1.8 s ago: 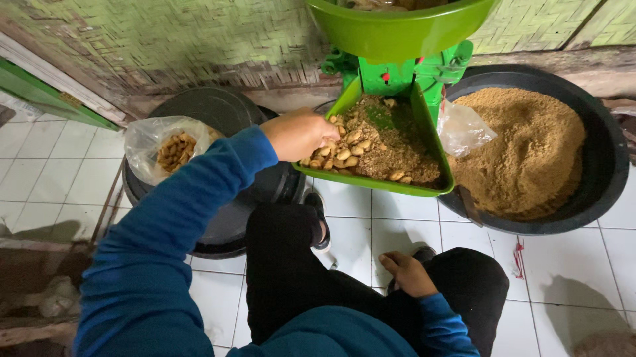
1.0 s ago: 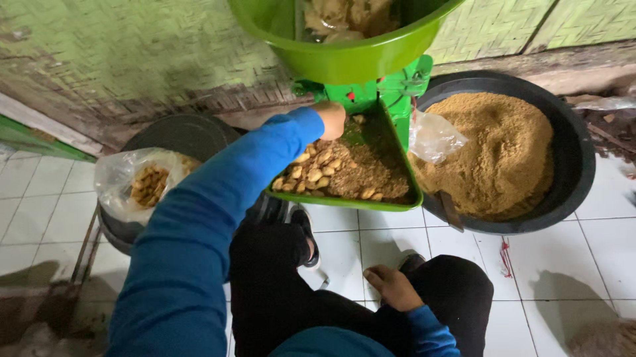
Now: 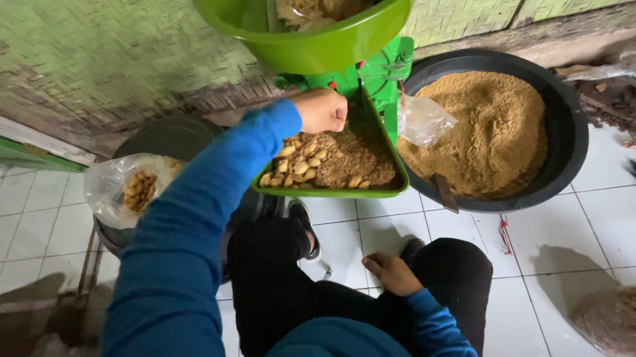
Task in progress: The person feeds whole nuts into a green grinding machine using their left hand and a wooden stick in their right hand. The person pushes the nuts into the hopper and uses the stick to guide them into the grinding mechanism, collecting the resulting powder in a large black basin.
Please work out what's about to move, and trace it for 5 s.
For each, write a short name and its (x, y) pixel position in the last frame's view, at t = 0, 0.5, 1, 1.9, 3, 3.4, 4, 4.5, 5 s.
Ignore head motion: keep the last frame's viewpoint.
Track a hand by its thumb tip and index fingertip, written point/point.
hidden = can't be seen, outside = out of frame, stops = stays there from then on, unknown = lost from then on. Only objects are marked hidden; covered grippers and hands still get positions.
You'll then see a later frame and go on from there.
long flat wooden stick: (446, 193) (446, 193) (446, 193) (446, 193) (488, 151) (348, 172) (335, 149) (337, 143) (325, 154)
left hand: (338, 130)/(336, 122) (306, 156)/(310, 147) (263, 107)/(324, 113) (253, 138)/(240, 111) (293, 150)/(281, 126) (288, 154)/(296, 137) (283, 155)/(292, 141) (278, 153)/(289, 141) (278, 152)/(288, 143)
right hand: (365, 261)/(368, 261) (365, 255)/(368, 251) (301, 155)/(299, 120) (459, 189)/(473, 180) (554, 238)/(553, 222) (393, 225)/(395, 203) (357, 183)/(363, 164) (348, 173)/(356, 160) (350, 191)/(355, 172)

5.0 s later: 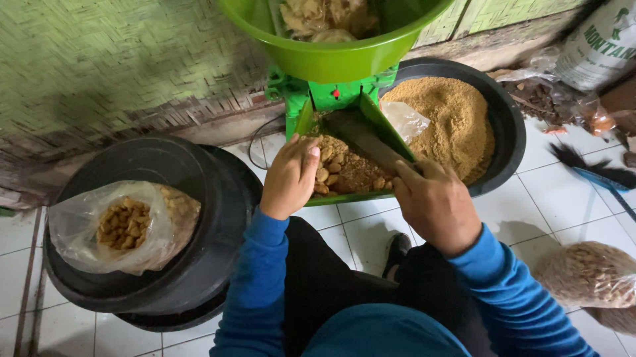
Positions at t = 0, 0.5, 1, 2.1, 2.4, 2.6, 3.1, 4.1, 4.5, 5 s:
long flat wooden stick: (378, 147) (388, 145) (374, 140) (372, 138) (385, 141) (399, 144) (421, 149) (437, 159) (442, 149) (445, 145)
bunch of whole tan nuts: (328, 169) (328, 169) (328, 169) (328, 169) (328, 169) (328, 169) (316, 173) (305, 173) (293, 173) (323, 173)
left hand: (315, 150)/(316, 142) (314, 151)/(315, 142) (315, 153)/(316, 144) (314, 154)/(315, 142) (314, 153)/(315, 143) (314, 153)/(315, 142) (342, 124)/(335, 128) (328, 137)/(323, 138) (331, 136)/(329, 132) (337, 154)/(334, 155)
right hand: (398, 181)/(398, 162) (406, 186)/(409, 164) (382, 173)/(389, 163) (383, 165)/(383, 157) (407, 171)/(407, 156) (430, 176)/(432, 161) (471, 181)/(473, 169) (526, 197)/(517, 187) (530, 191)/(526, 182) (532, 193)/(524, 181)

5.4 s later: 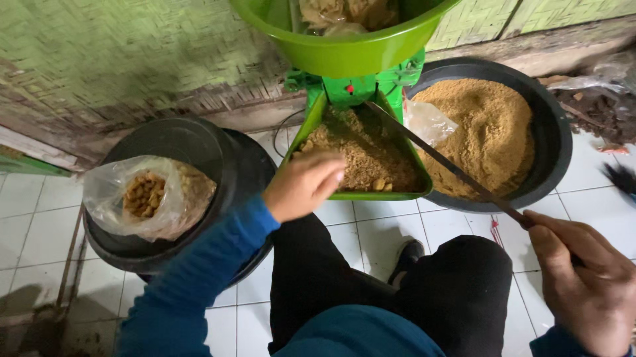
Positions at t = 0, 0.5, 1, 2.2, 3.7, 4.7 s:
long flat wooden stick: (451, 167) (467, 172) (472, 168) (416, 180) (457, 162) (409, 167)
bunch of whole tan nuts: (313, 159) (308, 179) (307, 160) stops
left hand: (343, 174)/(345, 162) (376, 130)/(370, 136) (375, 180)/(390, 174) (318, 145)/(327, 116) (187, 160)/(184, 151) (164, 190)/(159, 182)
right hand: (541, 228)/(540, 216) (557, 238)/(559, 224) (565, 241)/(564, 232) (485, 248)/(489, 234) (528, 218)/(514, 212) (470, 243)/(473, 235)

